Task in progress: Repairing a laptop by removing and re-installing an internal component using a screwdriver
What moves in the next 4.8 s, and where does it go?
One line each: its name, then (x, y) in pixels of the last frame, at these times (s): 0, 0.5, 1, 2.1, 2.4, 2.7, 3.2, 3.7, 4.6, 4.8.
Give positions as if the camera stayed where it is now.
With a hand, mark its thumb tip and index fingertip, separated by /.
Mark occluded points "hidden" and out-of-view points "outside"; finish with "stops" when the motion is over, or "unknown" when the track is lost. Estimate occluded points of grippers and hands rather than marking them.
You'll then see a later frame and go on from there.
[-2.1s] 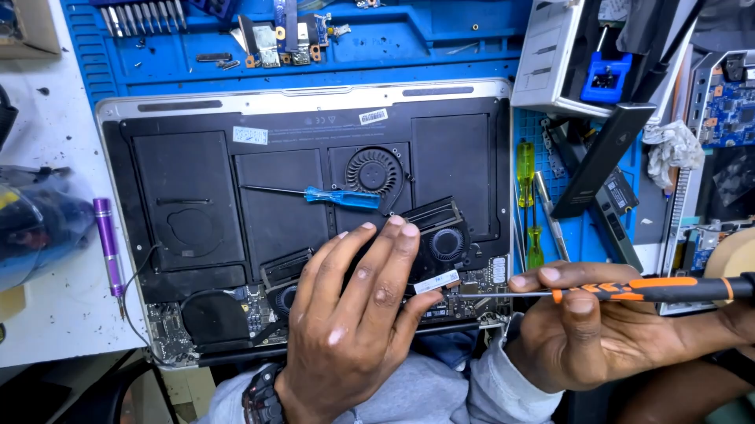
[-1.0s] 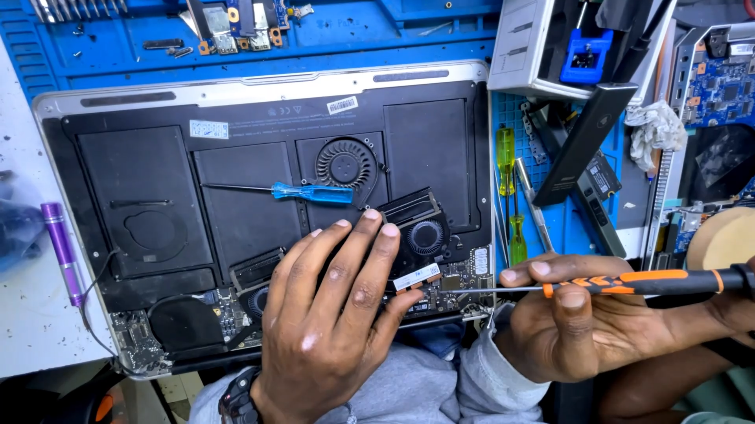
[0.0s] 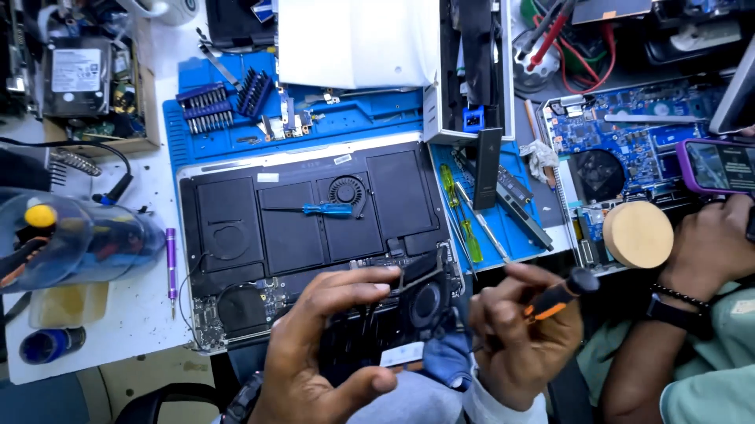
black and copper dual-fan heatsink assembly: (383, 327) (383, 342) (374, 333) (372, 332) (375, 329) (391, 342) (394, 371) (373, 369) (340, 376) (336, 375)
orange and black screwdriver: (543, 307) (477, 300) (461, 300) (457, 301) (457, 303) (471, 327) (464, 368) (447, 368) (420, 379) (419, 389)
left hand: (389, 371)/(385, 289) (347, 306)/(384, 285) (378, 317)/(371, 271) (360, 314)/(368, 261) (380, 334)/(369, 280) (396, 356)/(384, 339) (394, 379)/(388, 358) (382, 366)/(374, 356) (360, 381)/(367, 369) (357, 377)/(365, 367)
right hand: (503, 304)/(514, 270) (430, 298)/(437, 263) (422, 303)/(426, 273) (418, 300)/(434, 279) (424, 314)/(432, 295) (434, 343)/(427, 320) (414, 375)/(417, 355) (388, 380)/(403, 356) (362, 388)/(388, 374) (364, 386)/(390, 375)

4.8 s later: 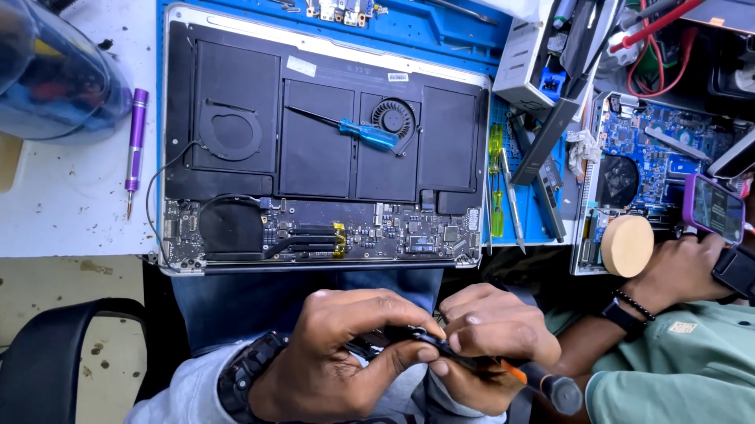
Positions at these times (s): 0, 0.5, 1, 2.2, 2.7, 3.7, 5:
black and copper dual-fan heatsink assembly: (399, 337) (398, 329) (439, 361) outside outside (476, 234) (443, 241)
orange and black screwdriver: (510, 372) (507, 387) (515, 384) outside outside (506, 308) (489, 294)
left hand: (438, 348)/(440, 335) (432, 335)/(435, 328) (443, 366)/(445, 356) outside outside (447, 343)/(439, 298) (442, 353)/(429, 328)
right hand: (434, 356)/(463, 348) (428, 343)/(456, 347) (437, 372)/(460, 343) outside outside (465, 318)/(469, 272) (463, 314)/(449, 267)

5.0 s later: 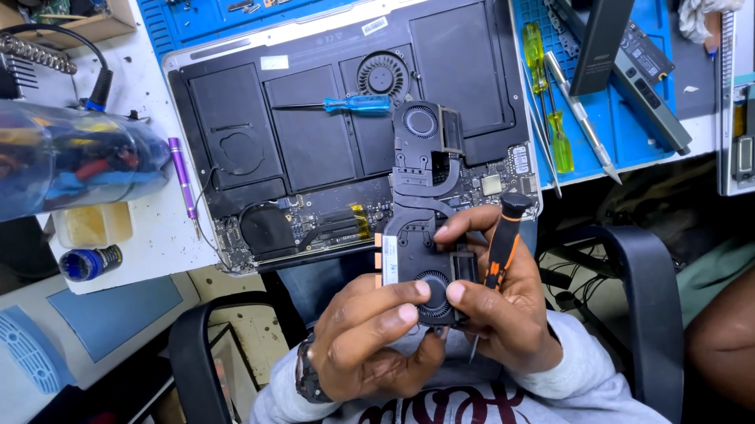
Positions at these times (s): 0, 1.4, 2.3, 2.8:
black and copper dual-fan heatsink assembly: (422, 212) (465, 193) (356, 269) (377, 276)
orange and black screwdriver: (498, 261) (504, 288) (477, 339) (606, 337)
left hand: (433, 338)/(400, 315) (396, 298)/(384, 277) (333, 268)/(298, 211) (378, 243)/(396, 231)
right hand: (460, 291)/(449, 237) (458, 289)/(486, 215) (436, 328)/(471, 248) (543, 286)/(563, 250)

